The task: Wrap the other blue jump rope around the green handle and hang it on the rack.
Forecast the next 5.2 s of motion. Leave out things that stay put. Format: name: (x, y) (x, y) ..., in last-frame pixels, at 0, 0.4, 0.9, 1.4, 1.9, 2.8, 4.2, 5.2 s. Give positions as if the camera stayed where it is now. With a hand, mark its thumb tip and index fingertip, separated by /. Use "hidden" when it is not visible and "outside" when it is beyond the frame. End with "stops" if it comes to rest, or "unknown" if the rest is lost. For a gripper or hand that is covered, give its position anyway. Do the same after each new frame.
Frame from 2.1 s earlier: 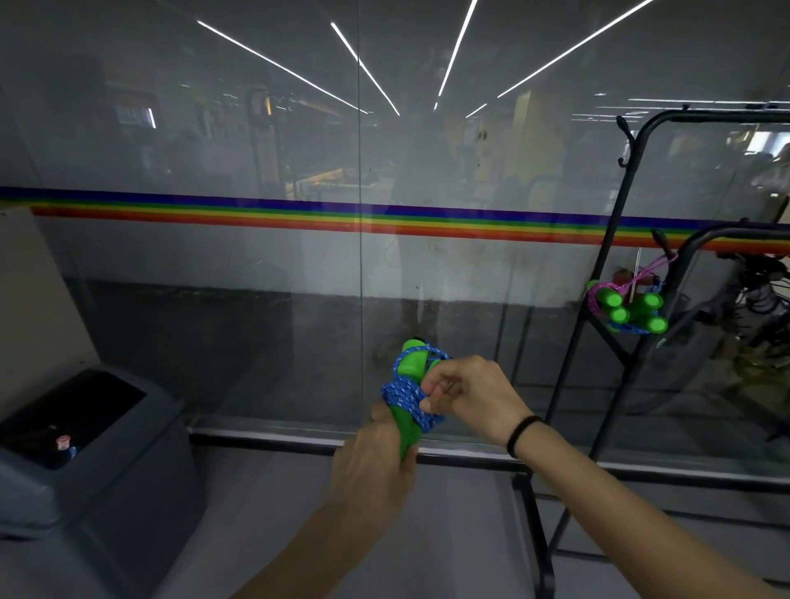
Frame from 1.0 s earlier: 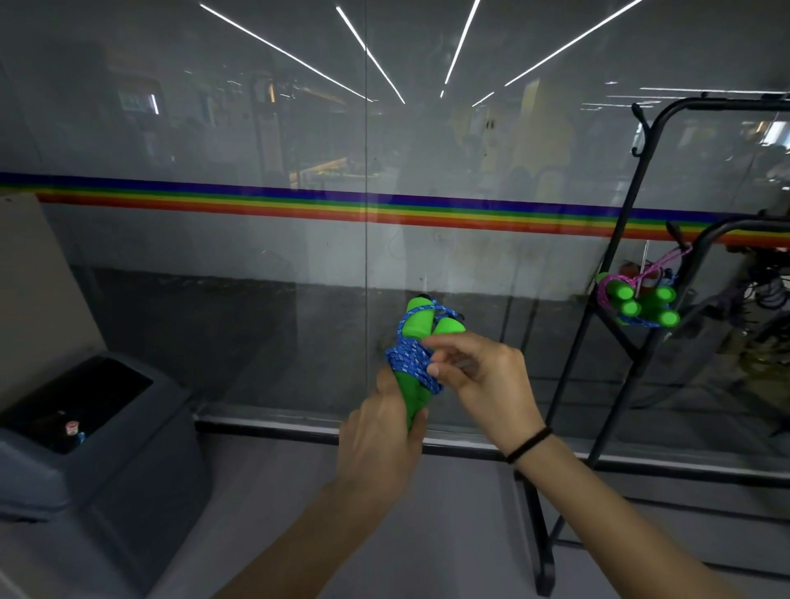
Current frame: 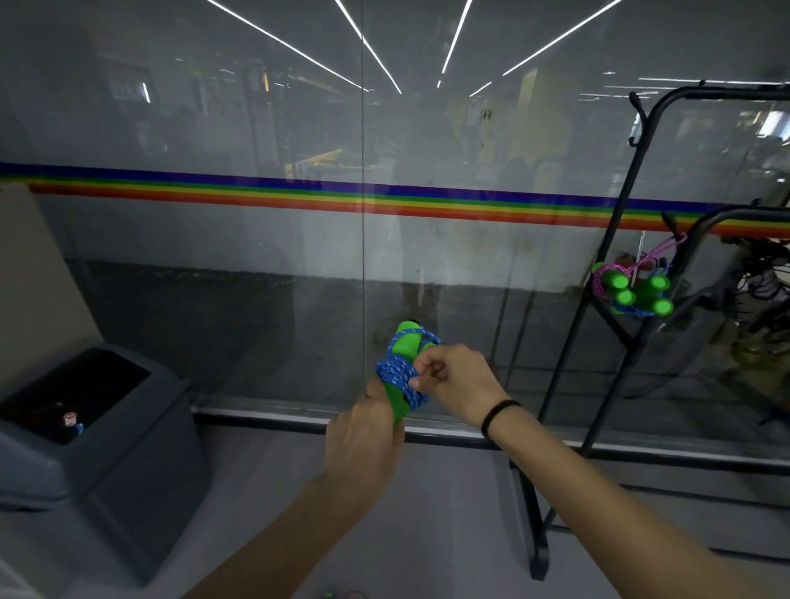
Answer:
blue jump rope with green handles: (400, 377) (390, 388) (399, 382) (406, 387) (418, 409) (415, 409) (422, 453) (408, 443)
left hand: (398, 408)/(376, 372) (390, 415)/(371, 383) (394, 413)/(379, 374) (395, 417)/(382, 385) (408, 436)/(398, 413) (404, 439)/(393, 413) (408, 499)/(400, 474) (408, 495)/(402, 473)
right hand: (409, 383)/(413, 376) (400, 393)/(409, 390) (419, 374)/(422, 366) (429, 376)/(434, 369) (446, 397)/(443, 387) (426, 418)/(436, 411) (428, 446)/(459, 454) (448, 457)/(476, 457)

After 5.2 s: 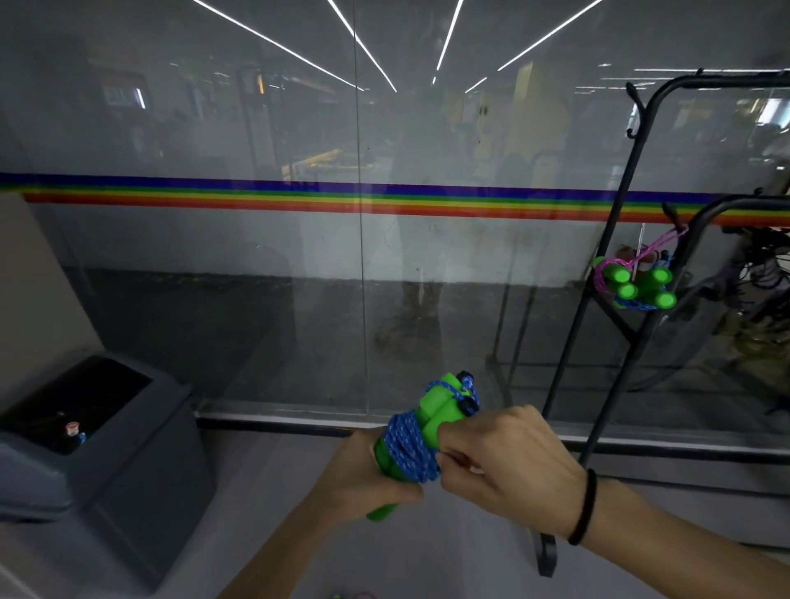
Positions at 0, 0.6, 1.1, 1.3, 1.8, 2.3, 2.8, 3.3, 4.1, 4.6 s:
blue jump rope with green handles: (411, 447) (422, 430) (413, 417) (413, 422) (437, 421) (499, 377) (568, 258) (589, 175) (619, 158) (616, 166)
left hand: (412, 500)/(405, 477) (430, 444)/(413, 406) (427, 435)/(418, 430) (429, 448)/(424, 436) (451, 416)/(423, 385) (505, 355)/(470, 307) (563, 242)/(560, 235) (590, 151)/(589, 151) (633, 133)/(635, 130) (625, 142)/(623, 142)
right hand: (452, 461)/(480, 460) (413, 422)/(438, 437) (425, 438)/(447, 448) (432, 434)/(448, 445) (445, 379)/(448, 382) (507, 336)/(512, 343) (562, 226)/(570, 227) (588, 140)/(592, 142) (639, 125)/(640, 129) (638, 133)/(636, 135)

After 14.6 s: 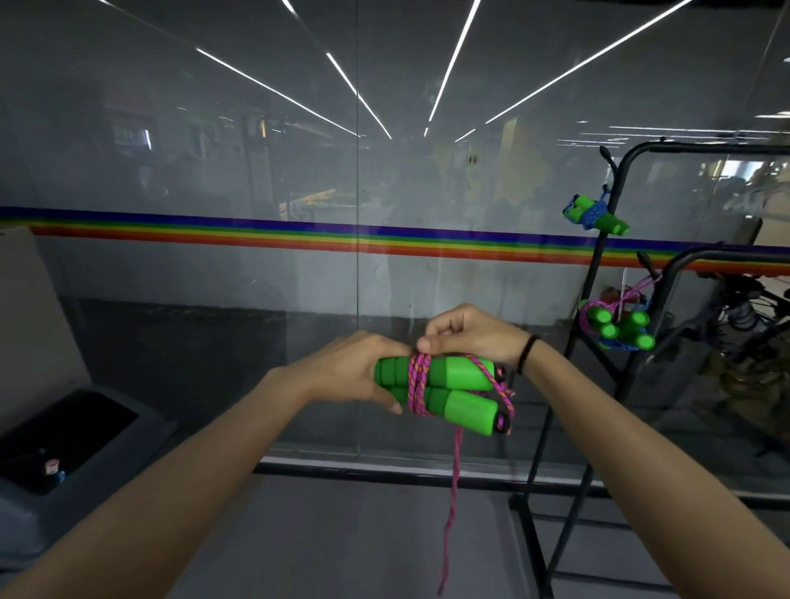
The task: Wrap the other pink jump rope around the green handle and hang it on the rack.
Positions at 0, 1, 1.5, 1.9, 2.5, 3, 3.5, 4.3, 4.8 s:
pink jump rope with green handles: (420, 384) (413, 399) (400, 323) (413, 381) (413, 339) (405, 372) (407, 434) (388, 352) (370, 357)
left hand: (408, 415)/(417, 387) (392, 421)/(423, 375) (410, 362)/(398, 314) (389, 401)/(412, 350) (411, 384)/(414, 329) (388, 393)/(402, 336) (375, 463)/(398, 432) (407, 376)/(395, 383) (392, 376)/(381, 386)
right hand: (412, 345)/(424, 358) (420, 363)/(433, 357) (431, 340)/(439, 379) (417, 405)/(433, 407) (433, 346)/(448, 362) (414, 393)/(428, 398) (410, 394)/(421, 393) (412, 355)/(415, 361) (401, 357)/(407, 374)

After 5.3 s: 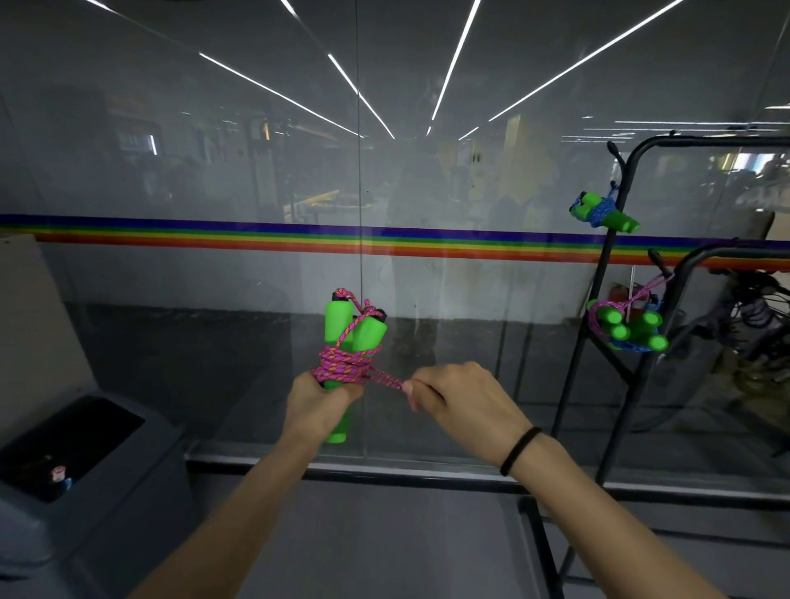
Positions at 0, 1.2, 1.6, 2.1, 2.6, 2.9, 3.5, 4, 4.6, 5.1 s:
pink jump rope with green handles: (344, 366) (412, 352) (414, 353) (405, 346) (394, 351) (382, 340) (400, 335) (397, 343) (387, 348) (388, 378)
left hand: (363, 385)/(351, 384) (449, 397)/(407, 355) (424, 379)/(406, 343) (424, 373)/(398, 331) (408, 375)/(383, 334) (401, 361)/(369, 326) (410, 362)/(384, 319) (406, 367)/(383, 322) (385, 375)/(374, 320) (386, 398)/(376, 350)
right hand: (402, 377)/(414, 402) (425, 332)/(414, 325) (428, 334)/(409, 322) (412, 349)/(419, 348) (408, 355)/(410, 355) (399, 361)/(401, 356) (422, 332)/(421, 333) (416, 345)/(413, 343) (400, 348)/(404, 334) (403, 375)/(411, 368)

